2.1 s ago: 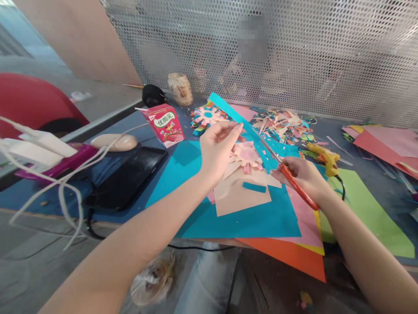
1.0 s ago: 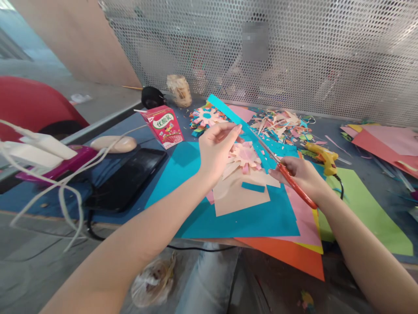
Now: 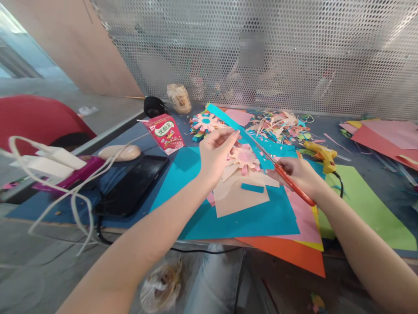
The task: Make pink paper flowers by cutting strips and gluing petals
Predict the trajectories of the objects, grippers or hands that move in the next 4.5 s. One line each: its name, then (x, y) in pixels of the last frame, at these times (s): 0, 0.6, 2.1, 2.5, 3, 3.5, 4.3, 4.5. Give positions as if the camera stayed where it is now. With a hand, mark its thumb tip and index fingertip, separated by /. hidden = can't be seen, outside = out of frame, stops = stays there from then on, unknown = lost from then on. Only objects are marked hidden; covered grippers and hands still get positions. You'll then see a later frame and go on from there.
blue paper strip: (234, 125) (237, 128) (246, 135) (248, 138) (247, 136) (238, 133) (236, 134) (234, 132)
left hand: (239, 133)/(236, 134) (242, 136)/(240, 137) (250, 143)/(248, 145) (252, 143)/(249, 147) (253, 142)/(249, 148) (247, 134)/(244, 150) (244, 134)/(241, 137) (236, 128)/(230, 138)

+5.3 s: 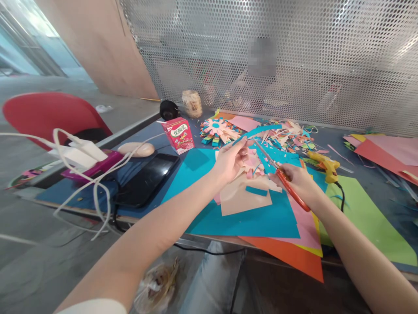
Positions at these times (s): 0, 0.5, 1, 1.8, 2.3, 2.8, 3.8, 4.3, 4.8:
orange-handled scissors: (280, 174) (282, 173) (281, 173) (283, 174) (287, 168) (286, 166) (299, 151) (310, 147) (305, 147)
blue paper strip: (255, 132) (248, 144) (247, 145) (247, 147) (259, 169) hidden hidden hidden hidden
left hand: (250, 138)/(248, 142) (255, 144)/(255, 151) (255, 144)/(256, 151) (255, 144)/(256, 151) (263, 178)/(269, 170) unknown
right hand: (267, 176)/(280, 182) (268, 174)/(280, 181) (268, 175)/(280, 182) (268, 174)/(287, 182) (276, 168)/(294, 176) (276, 166)/(292, 174) (297, 147)/(297, 158) (306, 145)/(311, 157) (303, 146)/(302, 156)

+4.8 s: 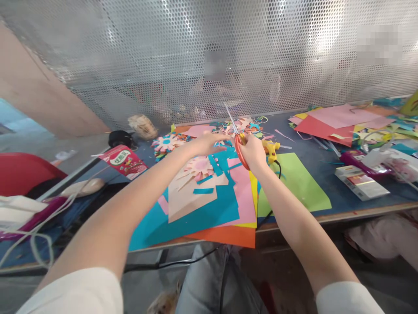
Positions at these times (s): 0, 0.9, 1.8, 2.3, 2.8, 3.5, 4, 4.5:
orange-handled scissors: (237, 138) (230, 149) (228, 151) (227, 150) (218, 157) (229, 139) (223, 141) (219, 162)
blue paper strip: (227, 166) (219, 165) (208, 162) (199, 160) (190, 150) (197, 155) (199, 160) (154, 136)
left hand: (226, 149)/(234, 141) (214, 171)/(223, 163) (209, 169)/(204, 153) (207, 159)/(200, 158) (197, 148)/(194, 158) (194, 159)/(197, 152) (202, 170)/(203, 169) (168, 142)/(168, 143)
right hand: (233, 138)/(240, 146) (227, 147)/(235, 152) (226, 150)/(234, 155) (221, 151)/(231, 158) (204, 165)/(217, 160) (213, 152)/(224, 148) (206, 155)/(220, 149) (206, 169)/(221, 168)

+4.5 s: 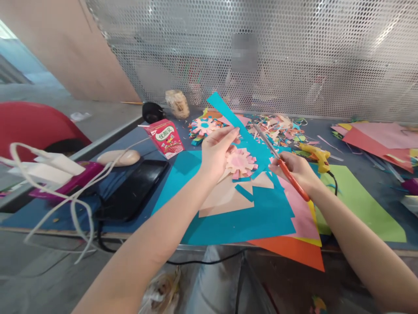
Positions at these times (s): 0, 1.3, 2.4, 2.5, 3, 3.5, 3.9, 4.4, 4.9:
blue paper strip: (234, 120) (230, 120) (236, 123) (236, 123) (239, 125) (241, 128) (241, 129) (242, 130) (245, 134)
left hand: (240, 130)/(235, 131) (238, 129)/(235, 130) (242, 133)/(240, 136) (242, 133)/(240, 136) (246, 137)/(242, 138) (248, 139)/(243, 141) (248, 139)/(244, 142) (245, 137)/(245, 146) (249, 140)/(249, 150)
right hand: (266, 168)/(278, 170) (262, 172)/(281, 176) (261, 172)/(280, 178) (261, 172)/(281, 178) (261, 173)/(279, 177) (261, 172)/(280, 177) stops

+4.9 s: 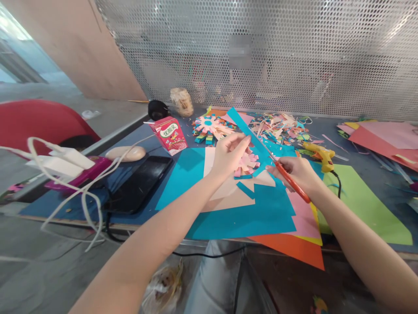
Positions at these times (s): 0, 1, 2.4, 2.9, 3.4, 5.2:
orange-handled scissors: (280, 167) (280, 166) (284, 172) (279, 168) (284, 173) (304, 129)
blue paper strip: (248, 132) (249, 135) (257, 144) (253, 143) (257, 145) (251, 136)
right hand: (263, 169)/(285, 176) (263, 169)/(284, 176) (265, 171)/(283, 176) (264, 170)/(285, 177) (268, 171)/(282, 176) (295, 125)/(310, 127)

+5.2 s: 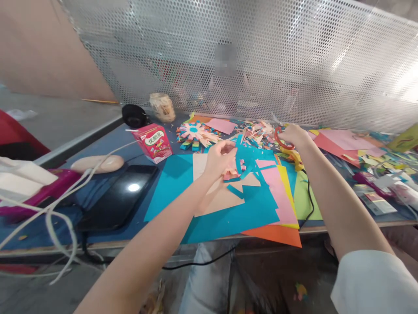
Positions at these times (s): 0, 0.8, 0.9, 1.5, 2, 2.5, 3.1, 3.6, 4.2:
orange-handled scissors: (280, 135) (275, 139) (275, 138) (280, 122) (273, 152) (266, 166) stops
blue paper strip: (238, 142) (232, 137) (235, 138) (235, 139) (228, 133) (243, 133) (237, 138) (238, 139) (233, 139)
left hand: (236, 150)/(236, 148) (229, 144)/(229, 139) (230, 145)/(231, 141) (230, 147)/(232, 142) (226, 140)/(224, 138) (240, 144)/(234, 143) (238, 143)/(237, 142) (236, 148)/(238, 138) (238, 145)/(236, 142)
right hand: (272, 132)/(284, 134) (267, 138)/(282, 130) (266, 135)/(277, 125) (268, 116)/(275, 118) (262, 157)/(270, 142) (256, 174)/(262, 155) (256, 172)/(262, 155) (257, 172)/(263, 154) (258, 169)/(263, 154)

